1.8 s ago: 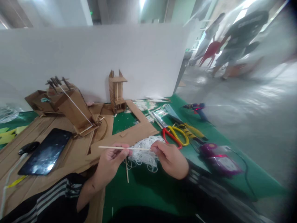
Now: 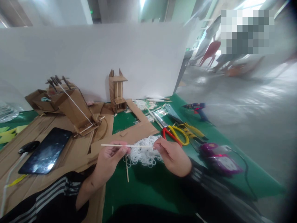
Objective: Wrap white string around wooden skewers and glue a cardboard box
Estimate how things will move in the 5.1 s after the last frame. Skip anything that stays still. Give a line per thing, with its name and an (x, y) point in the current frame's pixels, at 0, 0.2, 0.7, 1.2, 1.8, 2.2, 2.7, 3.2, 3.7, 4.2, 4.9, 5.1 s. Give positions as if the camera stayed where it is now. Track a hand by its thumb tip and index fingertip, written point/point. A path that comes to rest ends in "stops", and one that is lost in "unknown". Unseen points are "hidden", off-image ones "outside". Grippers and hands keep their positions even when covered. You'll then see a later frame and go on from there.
wooden skewer: (129, 146) (129, 145) (130, 146) (130, 145) (131, 144) (132, 144) (133, 144) (134, 144) (135, 145) (133, 145) (131, 140) (131, 140)
tangled bundle of white string: (144, 152) (143, 152) (144, 152) (143, 152) (143, 152) (143, 151) (142, 152) (141, 152) (141, 153) (140, 154) (136, 153) (136, 153)
right hand: (156, 146)/(155, 150) (155, 146)/(154, 145) (157, 144)/(155, 147) (156, 146)/(156, 148) (157, 145)/(157, 148) (159, 144)/(158, 149) (158, 145)/(157, 145) (158, 145)/(157, 149) (155, 149)/(155, 148) (157, 145)/(155, 144) (135, 161)/(136, 145) (140, 150)/(139, 155)

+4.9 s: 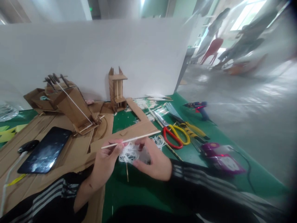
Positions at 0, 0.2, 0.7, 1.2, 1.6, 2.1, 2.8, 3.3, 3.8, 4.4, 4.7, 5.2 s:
wooden skewer: (131, 139) (131, 139) (131, 141) (133, 142) (132, 142) (127, 138) (128, 142) (130, 145) stops
tangled bundle of white string: (135, 152) (136, 153) (136, 152) (137, 152) (138, 151) (138, 152) (134, 158) (132, 159) (137, 159) (135, 163) stops
left hand: (123, 144)/(121, 142) (122, 145)/(120, 142) (126, 147)/(124, 143) (125, 144)/(124, 142) (123, 144)/(122, 143) (118, 140)/(117, 142) (122, 143)/(120, 144) (127, 151)/(125, 148) (127, 150)/(127, 149) (126, 147)/(125, 147) (128, 150)/(127, 148) (126, 147)/(125, 148)
right hand: (135, 161)/(136, 145) (140, 150)/(139, 154) (134, 154)/(131, 158) (135, 152)/(131, 153) (136, 162)/(131, 161) (136, 158)/(132, 158) (145, 144)/(143, 148) (129, 166)/(128, 156) (130, 159)/(136, 168) (138, 153)/(140, 154) (133, 161)/(132, 159) (134, 155)/(136, 163)

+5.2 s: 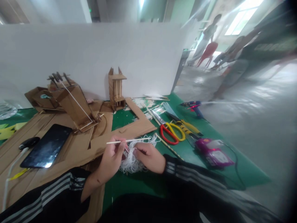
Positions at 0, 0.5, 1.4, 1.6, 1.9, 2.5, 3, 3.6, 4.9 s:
wooden skewer: (129, 141) (131, 143) (134, 138) (135, 140) (135, 139) (135, 140) (134, 144) (136, 145) (133, 140)
left hand: (125, 141)/(124, 142) (127, 145)/(127, 145) (128, 143)/(128, 137) (128, 142)/(128, 139) (128, 143)/(129, 139) (127, 143)/(128, 139) (127, 144)/(127, 144) (129, 145)/(130, 144) (127, 141)/(127, 142)
right hand: (133, 149)/(135, 157) (152, 132)/(149, 133) (142, 138)/(140, 141) (142, 140)/(140, 142) (143, 140)/(142, 141) (143, 139)/(141, 143) (142, 142)/(140, 143) (143, 144)/(144, 148) (140, 152)/(139, 145)

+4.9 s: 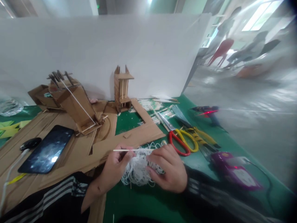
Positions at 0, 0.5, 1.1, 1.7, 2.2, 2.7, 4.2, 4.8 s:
wooden skewer: (139, 150) (141, 153) (146, 161) (154, 154) (155, 164) (156, 167) (156, 169) (156, 170)
tangled bundle of white string: (139, 168) (140, 169) (141, 171) (143, 169) (144, 173) (144, 174) (141, 180) (141, 179)
left hand: (132, 151)/(132, 151) (135, 154)/(135, 153) (139, 160)/(141, 159) (138, 162)/(137, 155) (137, 160)/(134, 176) (141, 165)/(141, 172) (136, 158)/(135, 158) (135, 156)/(132, 156)
right hand: (147, 166)/(146, 158) (139, 170)/(139, 154) (144, 161)/(141, 156) (149, 150)/(147, 152) (146, 152)/(149, 158) (146, 152)/(149, 158) (145, 156)/(143, 160) (146, 156)/(144, 161)

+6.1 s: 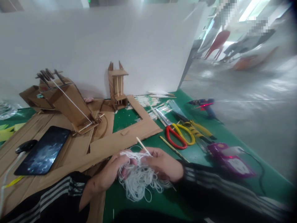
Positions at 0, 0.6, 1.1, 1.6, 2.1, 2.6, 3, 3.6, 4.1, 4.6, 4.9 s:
wooden skewer: (155, 162) (155, 161) (155, 161) (153, 161) (153, 162) (151, 163) (153, 162) (154, 159) (148, 161) (149, 162) (151, 161)
tangled bundle of white string: (139, 175) (139, 175) (138, 174) (137, 174) (136, 173) (138, 176) (139, 178) (139, 179) (141, 185) (141, 184) (140, 181)
left hand: (129, 157)/(132, 164) (132, 158)/(137, 154) (133, 156)/(136, 154) (132, 153)/(135, 157) (128, 155)/(133, 153) (137, 161)/(139, 158) (138, 161)/(139, 157) (140, 162)/(141, 159) (145, 171)/(148, 166) (142, 166)/(138, 159) (136, 162)/(134, 160)
right hand: (141, 158)/(141, 160) (141, 161)/(137, 158) (140, 159)/(137, 157) (140, 168)/(136, 165) (138, 167)/(136, 165) (139, 167)/(136, 161) (142, 153)/(142, 156) (141, 148)/(143, 155) (136, 163)/(135, 162) (136, 154)/(137, 158) (138, 151)/(141, 156)

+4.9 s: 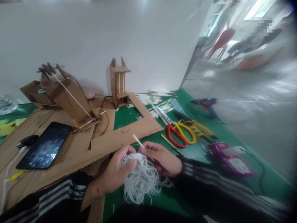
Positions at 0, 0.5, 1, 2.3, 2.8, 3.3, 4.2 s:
right hand: (140, 148)/(143, 153) (142, 147)/(143, 153) (139, 159)/(142, 153) (139, 161)/(143, 159) (139, 157)/(143, 158) (140, 164)/(143, 162) (140, 163)/(144, 162)

